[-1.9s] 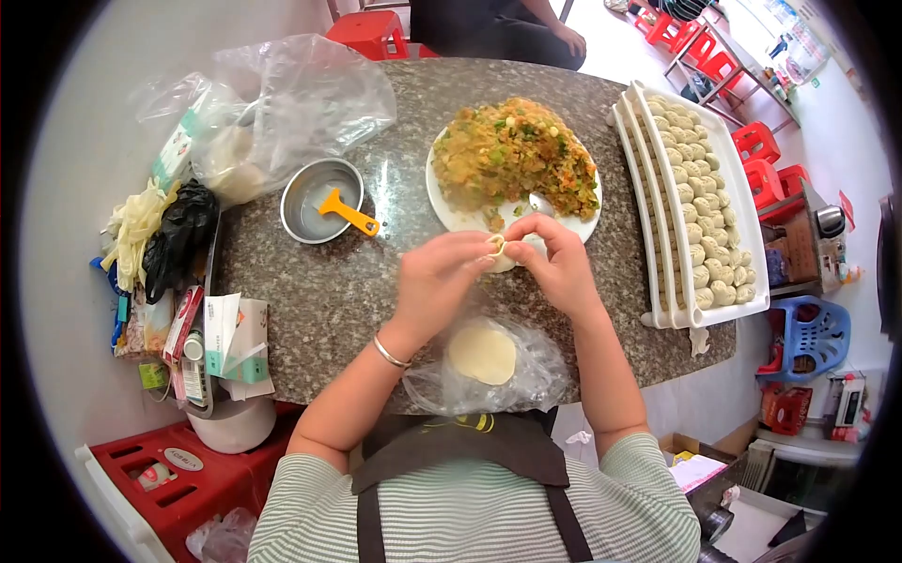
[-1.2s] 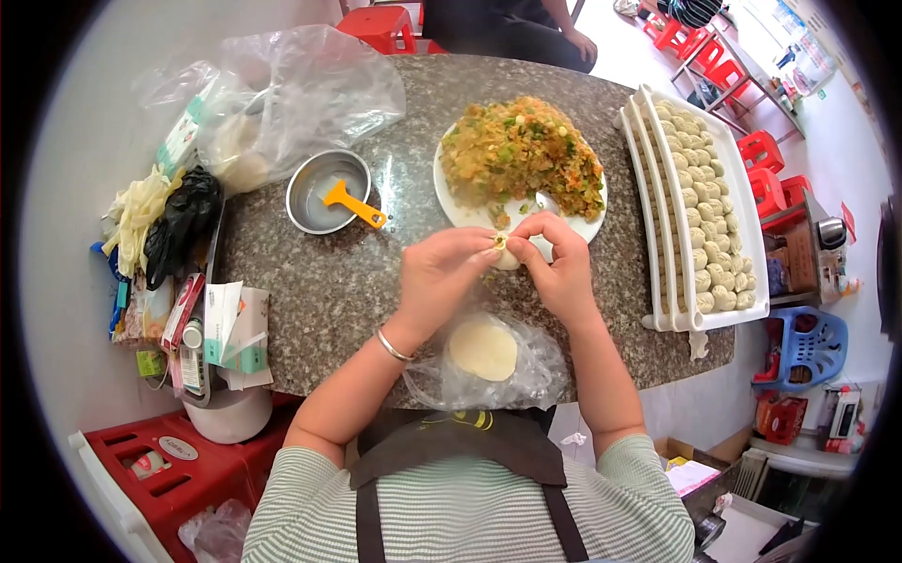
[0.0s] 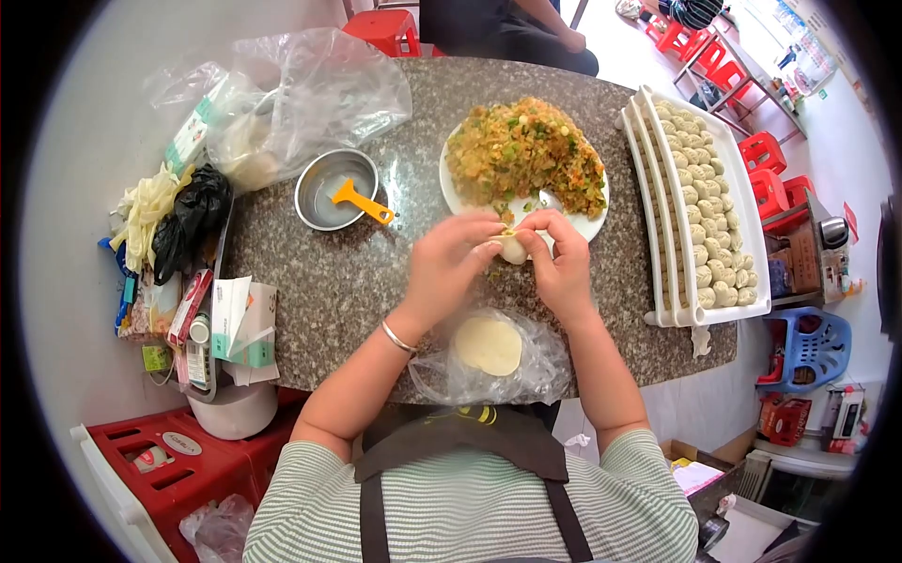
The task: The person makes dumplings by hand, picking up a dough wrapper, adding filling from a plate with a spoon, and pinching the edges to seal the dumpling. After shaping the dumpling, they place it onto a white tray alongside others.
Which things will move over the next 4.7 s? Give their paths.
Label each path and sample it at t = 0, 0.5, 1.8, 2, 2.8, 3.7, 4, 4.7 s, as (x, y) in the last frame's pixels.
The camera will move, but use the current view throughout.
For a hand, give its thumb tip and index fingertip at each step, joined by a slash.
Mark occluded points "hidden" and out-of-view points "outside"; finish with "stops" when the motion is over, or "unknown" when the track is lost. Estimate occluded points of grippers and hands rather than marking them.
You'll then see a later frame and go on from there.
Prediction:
pleated dumpling: (513, 246) (504, 251) (513, 255) (509, 256) (502, 258) (503, 250) (505, 254) (766, 237)
left hand: (493, 248)/(494, 232) (491, 244)/(491, 235) (493, 249)/(496, 241) (497, 251)/(500, 243) (493, 248)/(494, 242) (490, 243)/(500, 230) (487, 241)/(511, 236) (505, 311)/(509, 296)
right hand: (519, 235)/(523, 231) (515, 242)/(518, 235) (515, 238)/(519, 237) (512, 240)/(517, 238) (507, 242)/(511, 237) (517, 230)/(519, 227) (524, 234)/(519, 224) (751, 235)/(761, 223)

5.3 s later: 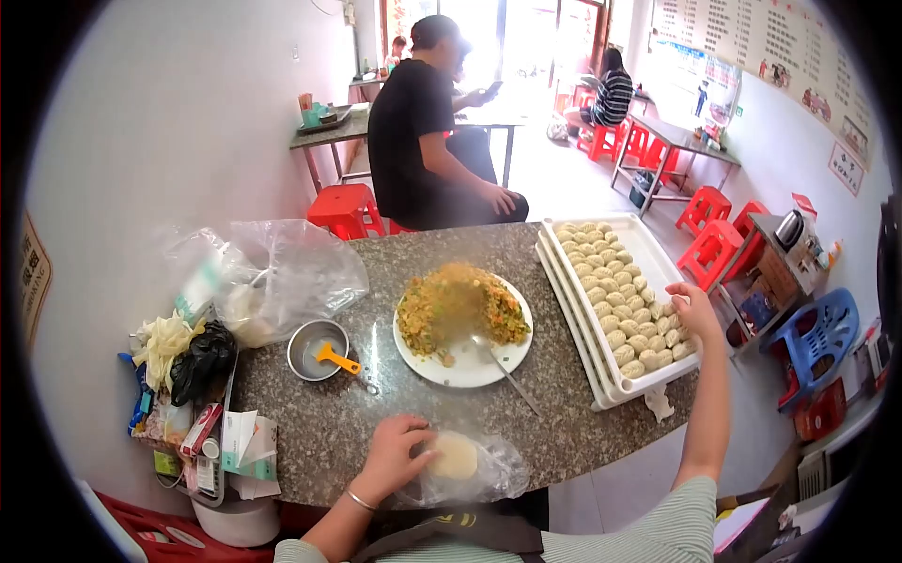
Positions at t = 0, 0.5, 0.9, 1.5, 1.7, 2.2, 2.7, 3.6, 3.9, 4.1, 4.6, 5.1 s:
dough wrapper / dumpling: hidden hidden hidden (455, 435) (457, 437) (511, 406) (426, 420) (432, 394) (432, 390) stops
metal spoon: (500, 366) (500, 366) (500, 366) (500, 366) (500, 366) (500, 366) (495, 356) (469, 363) (451, 392) (471, 367) (452, 380) (447, 381)
left hand: (436, 452)/(434, 437) (434, 459)/(427, 442) (437, 469)/(427, 439) (442, 456)/(424, 415) (446, 455)/(427, 415) (443, 463)/(424, 421) (414, 412)/(431, 404) (414, 388)/(433, 380) (410, 378)/(430, 370) stops
right hand: (672, 302)/(667, 294) (464, 462)/(457, 443) (465, 452)/(465, 434) (459, 452)/(465, 443) (462, 451)/(466, 445) (521, 398)/(514, 398) (511, 391)/(511, 364) (495, 378)/(486, 365) (485, 409)/(474, 394) (497, 395)/(489, 381) (486, 399)/(478, 386) (479, 410)/(471, 394)

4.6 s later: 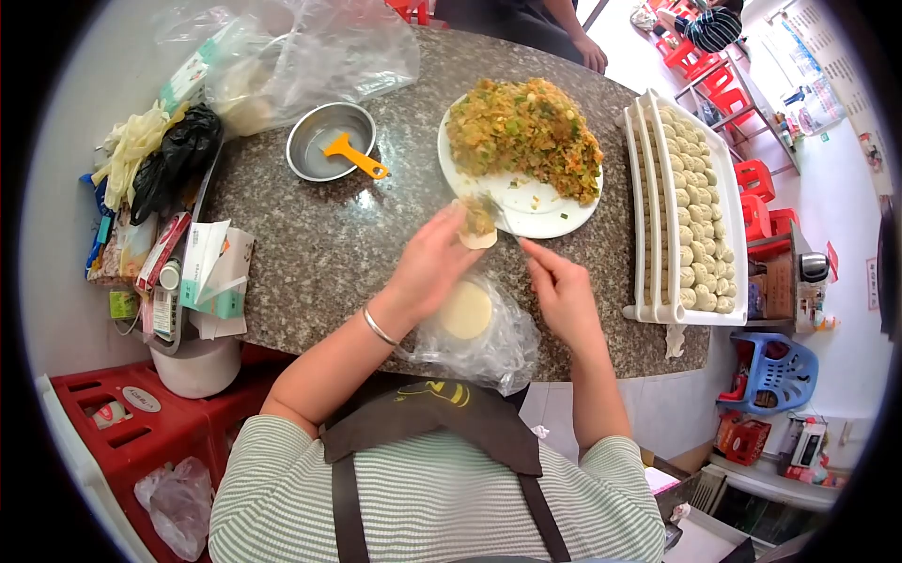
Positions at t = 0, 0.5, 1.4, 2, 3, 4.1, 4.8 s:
dough wrapper / dumpling: (478, 224) (472, 222) (482, 191) (494, 196) (500, 206) (508, 215) (507, 216)
metal spoon: (506, 222) (502, 223) (517, 203) (533, 184) stops
left hand: (456, 208)/(478, 201) (448, 205)/(472, 197) (461, 163)/(487, 167) (489, 205)/(493, 179) (488, 213)/(496, 198) (493, 222)/(497, 209) (495, 222)/(499, 213)
right hand: (538, 261)/(531, 241) (525, 272)/(519, 248) (549, 260)/(540, 232) (528, 226)/(529, 208) (517, 202)/(517, 200) (520, 209)/(521, 207) (519, 212)/(520, 208)

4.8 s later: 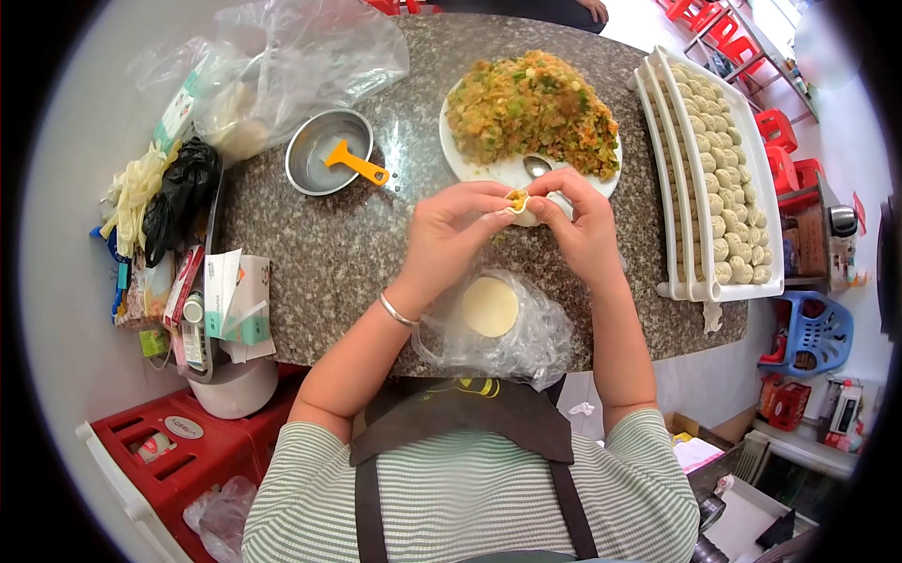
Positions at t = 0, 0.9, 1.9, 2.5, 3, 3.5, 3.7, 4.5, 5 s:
dough wrapper / dumpling: (520, 208) (512, 211) (522, 217) (521, 219) (514, 219) (513, 220) (507, 217) (517, 223) (601, 233)
left hand: (507, 216)/(510, 206) (504, 211)/(502, 194) (502, 213)/(508, 199) (506, 215)/(508, 201) (504, 216)/(507, 205) (503, 206)/(507, 200) (502, 205)/(505, 196) (495, 202)/(527, 207) (531, 249)/(537, 209)
right hand: (532, 202)/(533, 197) (526, 203)/(529, 196) (531, 200)/(531, 198) (525, 205)/(529, 202) (523, 206)/(525, 202) (523, 203)/(527, 199) (519, 206)/(523, 199) (541, 202)/(533, 193) (604, 253)/(616, 205)

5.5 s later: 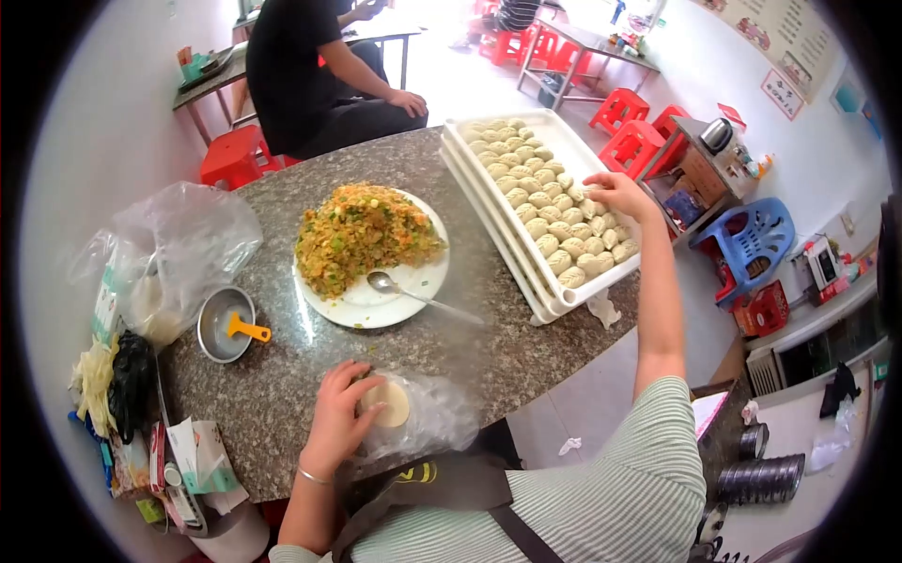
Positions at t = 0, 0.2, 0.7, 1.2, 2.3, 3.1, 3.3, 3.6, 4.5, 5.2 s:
dough wrapper / dumpling: hidden hidden hidden (371, 381) (365, 381) (366, 379) (366, 378) (365, 379) (333, 370) (339, 360)
metal spoon: (413, 296) (413, 296) (413, 296) (413, 296) (413, 296) (413, 296) (413, 296) (413, 296) (396, 291) (379, 289)
stack of round dough wrappers: (386, 403) (385, 402) (393, 411) (383, 377) (378, 380) (378, 378) (378, 378) (379, 379) (390, 377) (390, 377)
left hand: (382, 408)/(380, 381) (378, 410)/(371, 382) (378, 408)/(370, 397) (391, 409)/(378, 398) (381, 411)/(375, 400) (377, 405)/(376, 396) (378, 406)/(375, 397) (376, 404)/(373, 397) (311, 368)/(323, 353) (316, 354)/(333, 340)
right hand: (589, 196)/(585, 186) (592, 190)/(585, 180) (410, 404)/(400, 378) (402, 389)/(396, 372) (394, 391)/(393, 368) (394, 395)/(390, 362) (394, 396)/(389, 363) (391, 396)/(387, 360) (422, 315)/(413, 295) (405, 305)/(395, 293)

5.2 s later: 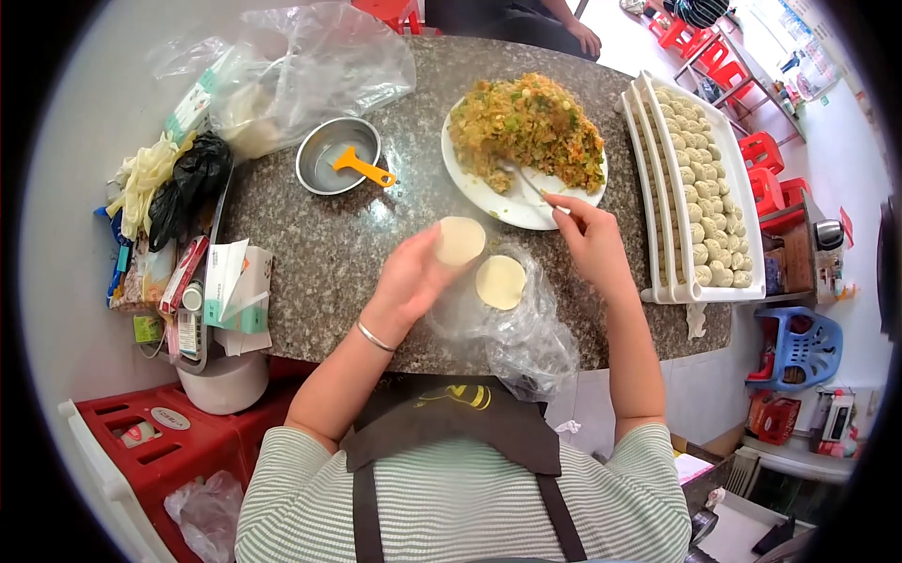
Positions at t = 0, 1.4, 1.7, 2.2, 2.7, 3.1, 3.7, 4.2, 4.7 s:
dough wrapper / dumpling: (459, 241) (492, 193) (529, 205) (514, 203) (514, 193) (540, 179) (530, 189) (527, 190) (533, 197)
metal spoon: (533, 189) (547, 209) (544, 223) stops
left hand: (439, 224)/(461, 218) (499, 202)/(498, 174) (525, 221)/(523, 185) (504, 218)/(508, 197) (504, 200)/(511, 190) (531, 183)/(529, 175) (520, 195)/(520, 185) (522, 194)/(523, 182) (525, 197)/(528, 185)
right hand: (556, 217)/(549, 201) (569, 255)/(566, 234) (547, 227)/(547, 212) (528, 201)/(525, 194) (528, 188)/(528, 188) (549, 182)/(549, 178) (541, 186)/(541, 182) stops

